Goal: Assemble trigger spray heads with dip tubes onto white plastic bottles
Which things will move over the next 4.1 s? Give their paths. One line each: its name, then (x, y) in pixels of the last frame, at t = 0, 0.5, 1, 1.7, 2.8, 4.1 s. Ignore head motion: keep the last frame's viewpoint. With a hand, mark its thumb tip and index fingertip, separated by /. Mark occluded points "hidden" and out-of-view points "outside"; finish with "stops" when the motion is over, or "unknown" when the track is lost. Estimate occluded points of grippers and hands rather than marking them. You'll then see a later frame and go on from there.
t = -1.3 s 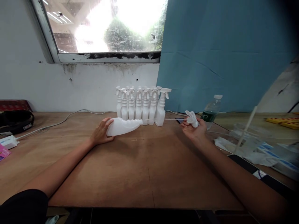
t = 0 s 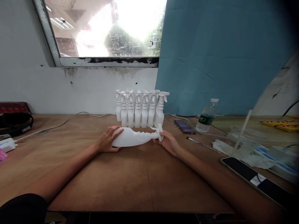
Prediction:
white plastic bottle: (131, 138) (131, 139) (131, 139) (131, 140) (130, 140) (132, 144)
white trigger spray head: (158, 133) (161, 136) (160, 136) (160, 137) (160, 137) (165, 135)
left hand: (120, 146)/(124, 129) (121, 148)/(125, 131) (121, 148)/(126, 131) (121, 149)/(126, 131) (121, 149)/(125, 131) (122, 155)/(127, 134)
right hand: (159, 133)/(156, 132) (155, 142)/(157, 133) stops

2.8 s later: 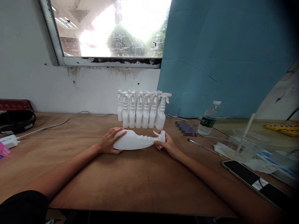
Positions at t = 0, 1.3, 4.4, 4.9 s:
white plastic bottle: (131, 140) (133, 144) (117, 118) (117, 118)
white trigger spray head: (161, 138) (166, 136) (117, 96) (116, 96)
left hand: (122, 149)/(127, 131) (122, 155)/(128, 134) (101, 117)/(100, 119) (117, 119)/(113, 115)

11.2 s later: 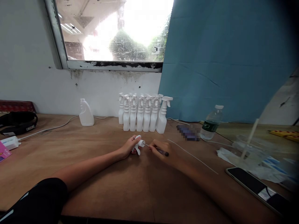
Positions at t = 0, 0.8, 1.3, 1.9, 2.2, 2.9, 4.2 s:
white plastic bottle: (126, 119) (126, 119) (126, 119) (126, 118) (123, 117) (150, 144) (130, 154)
white trigger spray head: (127, 98) (127, 98) (127, 98) (127, 98) (123, 96) (181, 125) (184, 127)
slim dark-handled screwdriver: (158, 150) (155, 159) (167, 147) (169, 144) (172, 141) hidden hidden
left hand: (141, 137)/(138, 141) (138, 134)/(140, 142) (144, 144)/(141, 137) (128, 125)/(121, 118) (123, 124)/(120, 119) (144, 136)/(145, 132) (128, 138)/(147, 155)
right hand: (151, 147)/(152, 152) (145, 157)/(140, 150) (160, 144)/(156, 146) (162, 139)/(157, 146) (166, 134)/(160, 141) (176, 128)/(173, 129) (182, 135)/(178, 128)

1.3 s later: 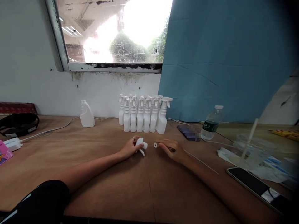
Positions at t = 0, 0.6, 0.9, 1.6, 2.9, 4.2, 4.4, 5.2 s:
white plastic bottle: (127, 120) (127, 119) (124, 118) (150, 144) (130, 154) (101, 114) stops
white trigger spray head: (127, 99) (127, 99) (124, 97) (180, 125) (184, 127) (173, 128) (174, 127) (168, 132)
thin dip tube: hidden hidden hidden hidden (175, 131) (203, 164) (198, 164) (199, 159)
slim dark-handled screwdriver: (167, 147) (169, 144) (172, 141) hidden hidden (181, 136) (182, 134) (174, 136)
left hand: (144, 144)/(142, 138) (129, 125)/(121, 119) (123, 124)/(121, 120) (144, 136)/(145, 132) (129, 138)/(147, 156) (106, 117)/(96, 111) (106, 116)/(94, 110) (156, 178)/(157, 178)
right hand: (161, 144)/(157, 147) (162, 139)/(158, 146) (166, 134)/(161, 141) (176, 128)/(173, 129) (182, 135)/(178, 128) (177, 127)/(179, 130) (174, 130)/(178, 133) (169, 135)/(167, 133)

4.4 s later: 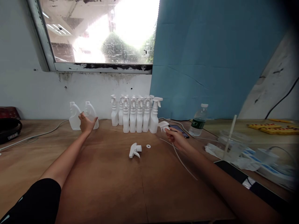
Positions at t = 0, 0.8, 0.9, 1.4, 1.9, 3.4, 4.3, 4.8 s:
white trigger spray head: (164, 126) (159, 132) (158, 131) (153, 134) (142, 147) (131, 147) (124, 141) (123, 142)
thin dip tube: (183, 162) (183, 157) (184, 156) (184, 153) stops
slim dark-handled screwdriver: (171, 133) (165, 135) (165, 134) (161, 138) (152, 147) (153, 153) (156, 147) (148, 157)
small white ring gasket: hidden hidden hidden hidden hidden hidden (130, 149) (133, 155)
left hand: (97, 117)/(84, 112) (148, 178)/(149, 177) (149, 176)/(150, 175) (147, 159)/(146, 159) (139, 141)/(139, 145) (134, 136)/(133, 144) (124, 131)/(124, 134) (125, 133)/(125, 135)
right hand: (164, 128)/(168, 131) (160, 134)/(159, 132) (160, 134)/(158, 132) (156, 137)/(154, 132) (147, 149)/(142, 140) (147, 154)/(142, 151) (153, 146)/(147, 144) (144, 158)/(139, 159)

